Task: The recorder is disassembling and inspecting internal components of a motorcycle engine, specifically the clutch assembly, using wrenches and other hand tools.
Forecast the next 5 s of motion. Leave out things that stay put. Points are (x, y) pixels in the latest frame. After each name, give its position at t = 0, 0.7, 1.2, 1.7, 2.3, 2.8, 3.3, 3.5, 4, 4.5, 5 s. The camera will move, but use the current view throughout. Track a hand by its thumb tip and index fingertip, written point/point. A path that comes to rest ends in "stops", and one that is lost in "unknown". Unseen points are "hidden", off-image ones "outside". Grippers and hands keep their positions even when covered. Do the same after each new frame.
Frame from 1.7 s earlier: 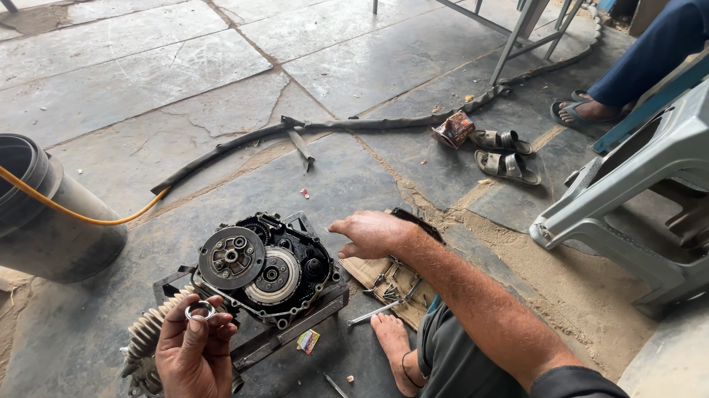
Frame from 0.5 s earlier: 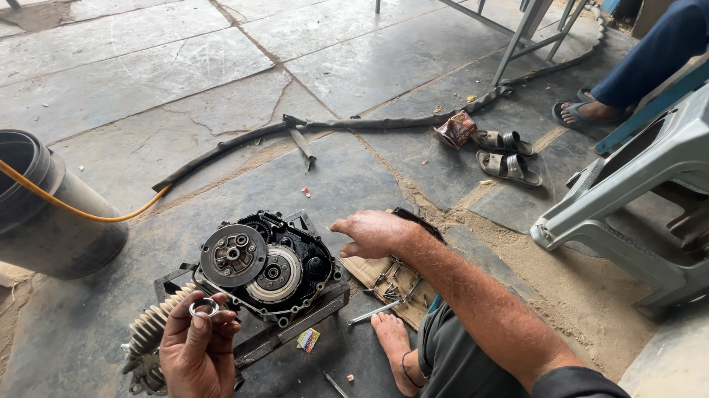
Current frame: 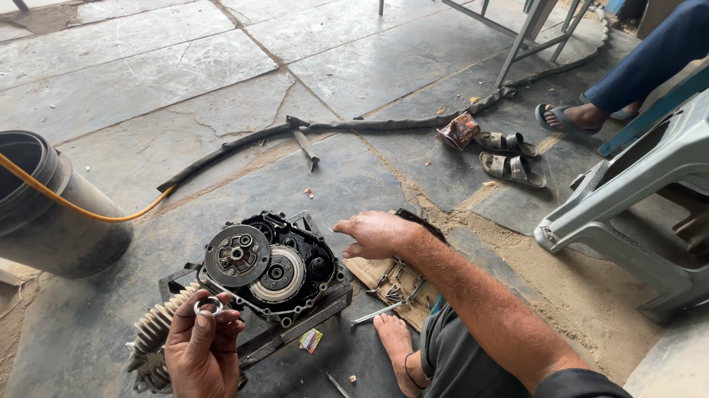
left hand: (204, 312)/(204, 294) (194, 313)/(207, 293) (188, 311)/(206, 293) (187, 310)/(208, 292) (186, 310)/(207, 291) (187, 309)/(207, 291) (191, 308)/(210, 290) (191, 311)/(211, 290) (188, 309)/(209, 289) stops
right hand: (344, 259)/(338, 229) (345, 260)/(337, 229) (344, 260)/(337, 230) (344, 261)/(336, 231) (344, 261)/(335, 231) (343, 251)/(336, 214) (406, 103)/(459, 81) (383, 119)/(430, 70) (581, 25)/outside (696, 31)/outside (706, 76)/outside

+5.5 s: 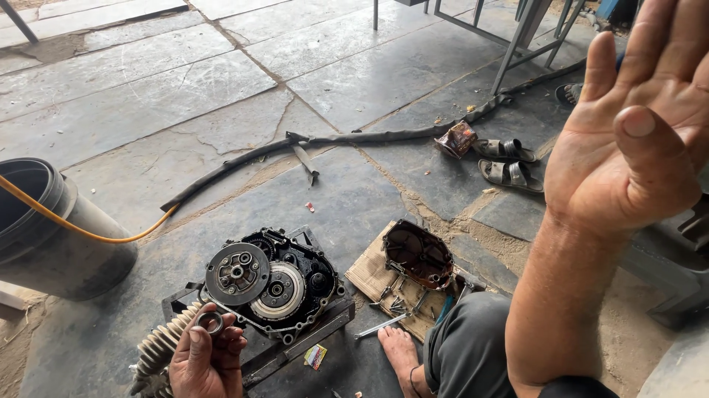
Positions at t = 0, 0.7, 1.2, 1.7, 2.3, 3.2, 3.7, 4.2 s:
small metal ring: (211, 324) (211, 323) (212, 323) (211, 324) (214, 323) (214, 322) (214, 322) (206, 310)
right hand: (626, 121)/outside (645, 122)/outside (659, 126)/(703, 98) (645, 126)/(652, 126) (630, 129)/(625, 157) (633, 128)/(634, 149) (647, 122)/(659, 120) outside/(679, 26)

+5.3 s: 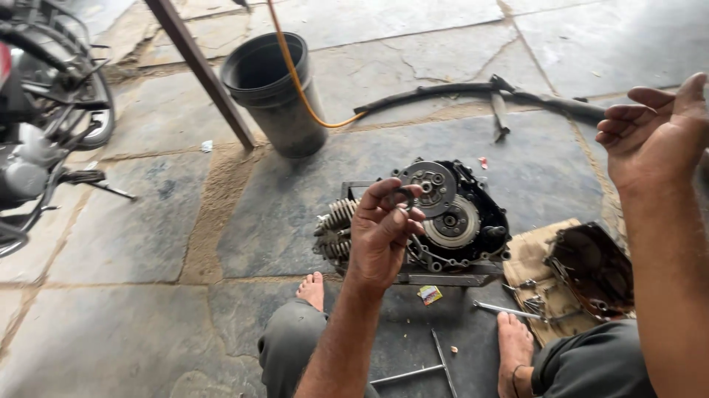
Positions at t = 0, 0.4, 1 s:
small metal ring: (399, 201) (376, 196) (337, 194)
left hand: (398, 210)/(395, 180) (382, 205)/(371, 183) (328, 191)/(346, 191)
right hand: (708, 93)/(642, 101) (648, 128)/(593, 140) (573, 150)/(567, 156)

